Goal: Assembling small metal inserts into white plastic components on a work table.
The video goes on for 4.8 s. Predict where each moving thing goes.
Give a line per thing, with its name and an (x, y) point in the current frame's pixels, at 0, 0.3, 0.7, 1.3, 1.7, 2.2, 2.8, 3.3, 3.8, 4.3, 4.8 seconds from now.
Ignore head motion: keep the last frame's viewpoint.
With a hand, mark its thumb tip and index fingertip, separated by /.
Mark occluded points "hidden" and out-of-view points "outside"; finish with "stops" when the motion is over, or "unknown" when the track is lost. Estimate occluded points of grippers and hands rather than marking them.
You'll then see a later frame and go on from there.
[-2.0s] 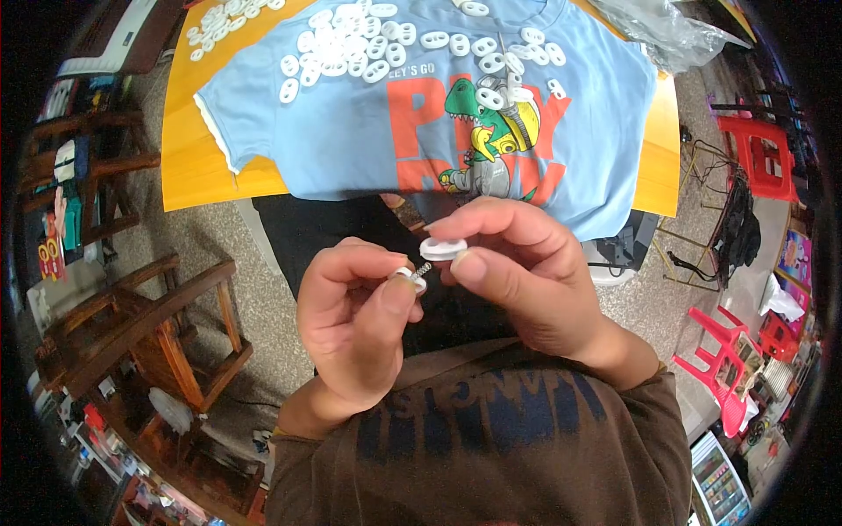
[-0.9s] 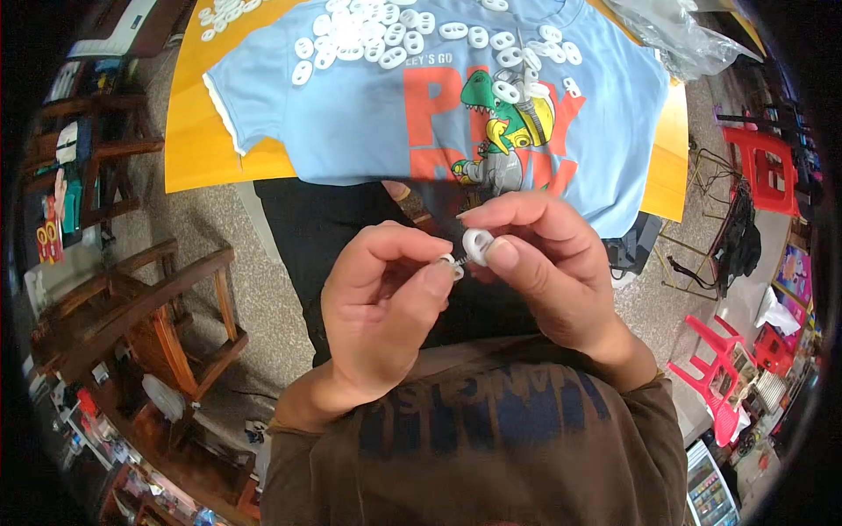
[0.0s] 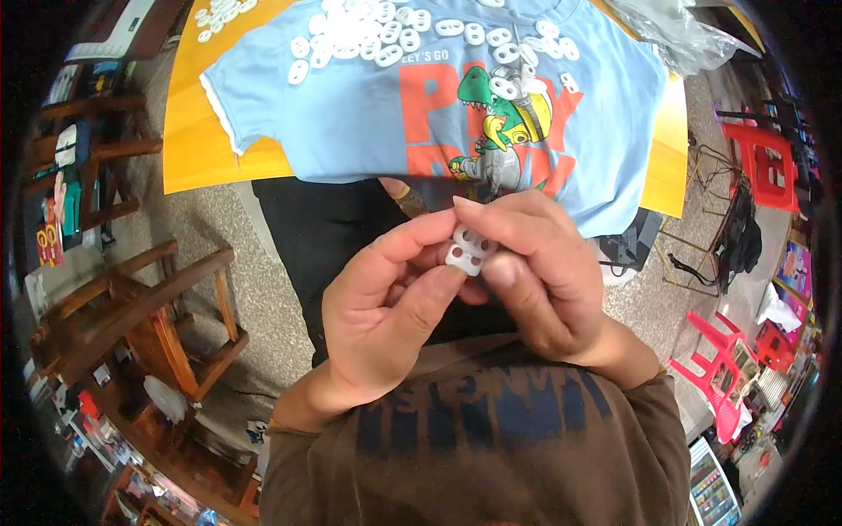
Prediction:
white oval cord-lock shell: (475, 241) (479, 247) (486, 265) (493, 285) (487, 286) (487, 299) (494, 283) (494, 293) (476, 299) (459, 292) (427, 286)
small white plastic insert with metal spring: (463, 260) (467, 265) (481, 283) (488, 299) (485, 300) (480, 311) (489, 297) (493, 311) (478, 311) (462, 304) (431, 300)
left hand: (450, 276)/(442, 212) (450, 278)/(451, 214) (461, 294)/(459, 223) (472, 316)/(471, 257) (468, 313)/(462, 262) (470, 326)/(463, 280) (481, 315)/(471, 257) (489, 325)/(477, 263) (486, 326)/(470, 275) (469, 316)/(449, 266) (433, 306)/(405, 264)
right hand: (477, 272)/(466, 212) (474, 284)/(463, 214) (476, 316)/(464, 230) (482, 323)/(472, 256) (484, 334)/(463, 258) (476, 340)/(467, 273) (504, 321)/(465, 254) (509, 339)/(483, 251) (481, 327)/(471, 282) (489, 333)/(443, 276) (498, 315)/(469, 249)

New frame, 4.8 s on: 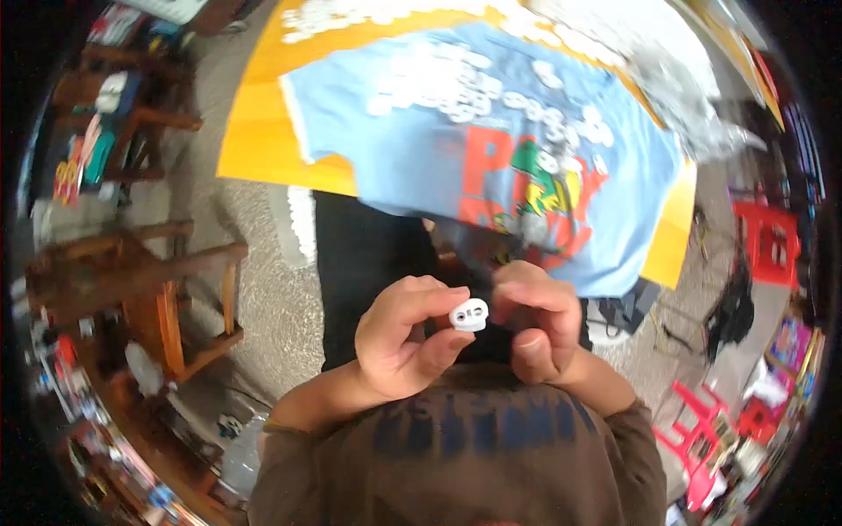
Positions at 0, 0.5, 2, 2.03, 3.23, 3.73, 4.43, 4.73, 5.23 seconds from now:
small white plastic insert: (600, 164) hidden hidden hidden (451, 163) (451, 165) (450, 156) (469, 158) (465, 158)
left hand: (468, 331)/(457, 293) (292, 251)/(287, 241) (612, 185)/(608, 172) (611, 193)/(609, 177) (441, 189)/(444, 163) (429, 187)/(436, 162) (434, 173)/(439, 155) (447, 173)/(457, 154) (444, 178)/(453, 157)
right hand: (522, 344)/(509, 289) (469, 325)/(465, 311) (620, 216)/(643, 181) (630, 222)/(655, 187) (566, 192)/(568, 159) (588, 185)/(609, 131) (600, 161)/(615, 101) (602, 172)/(617, 113) (588, 194)/(584, 134)

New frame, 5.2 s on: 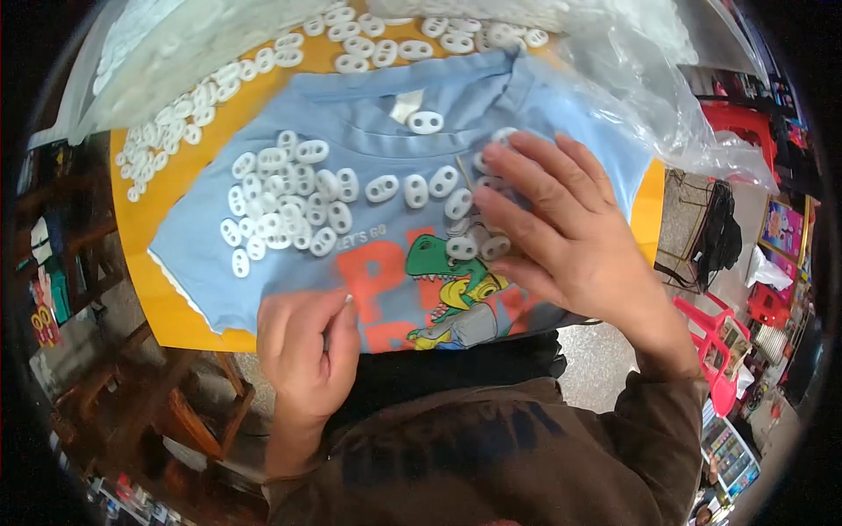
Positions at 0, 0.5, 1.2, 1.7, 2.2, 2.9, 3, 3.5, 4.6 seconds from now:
small white plastic insert: (349, 299) (261, 300) (230, 271) (223, 274) (219, 268) hidden hidden hidden hidden
left hand: (342, 308)/(337, 296) (261, 311)/(246, 302) (232, 283)/(223, 272) (226, 281)/(218, 271) (220, 275)/(214, 265) (221, 278)/(214, 270) (219, 283)/(215, 276) (201, 289)/(194, 279) (205, 261)/(199, 250)
right hand: (516, 264)/(495, 196) (411, 278)/(334, 222) (328, 314)/(273, 275) (512, 259)/(501, 220) (557, 199)/(560, 146) (561, 196)/(565, 144) (551, 196)/(555, 148) (634, 244)/(666, 217) (634, 200)/(650, 179)

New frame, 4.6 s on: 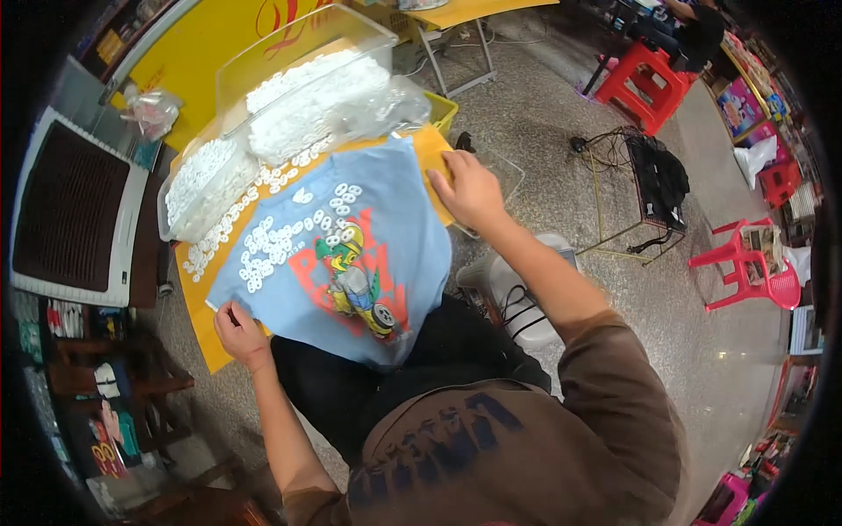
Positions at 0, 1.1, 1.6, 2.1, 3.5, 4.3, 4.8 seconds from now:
left hand: (235, 306)/(232, 305) (225, 311)/(220, 310) (255, 305)/(252, 304) (402, 340)/(400, 338) (456, 380)/(457, 377) (402, 327)/(405, 322) (398, 319)/(390, 319)
right hand: (435, 174)/(448, 157) (423, 169)/(436, 160) (423, 180)/(434, 154) (428, 174)/(439, 159) (442, 166)/(447, 145) (444, 179)/(447, 160) (474, 136)/(476, 129)

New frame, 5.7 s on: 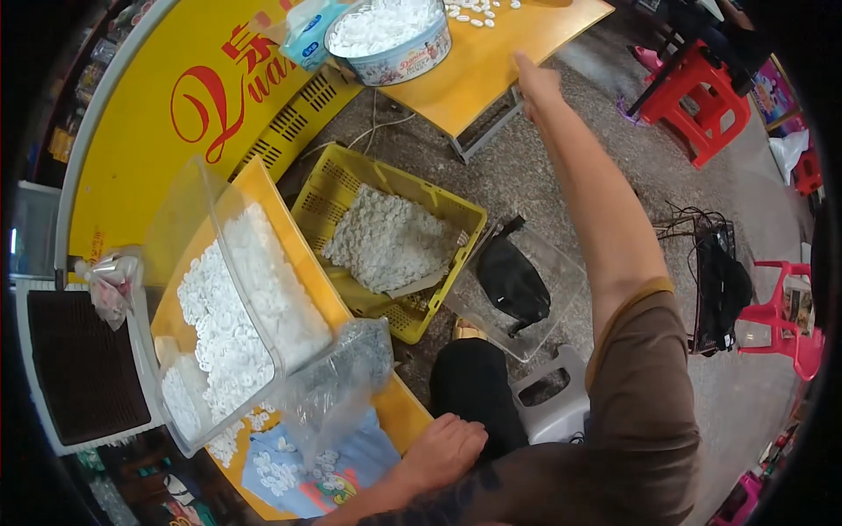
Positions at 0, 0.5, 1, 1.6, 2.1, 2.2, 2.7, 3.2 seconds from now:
small yellow folding table: (480, 55) (475, 64) (450, 97) stops
red plate of metal springs: outside outside outside (560, 16) (570, 26) (580, 27) (604, 385) outside
left hand: (475, 450)/(481, 436) (475, 449)/(482, 434) (471, 448)/(477, 435) (476, 448)/(481, 439) (484, 448)/(488, 434) (487, 444)/(488, 432) (489, 497)/(488, 487) outside
right hand: (521, 55)/(528, 65) (498, 79)/(485, 86) (478, 116)/(477, 126) (569, 36)/(569, 28) (596, 57)/(597, 48) (620, 71)/(621, 58) (671, 423)/(684, 408) outside

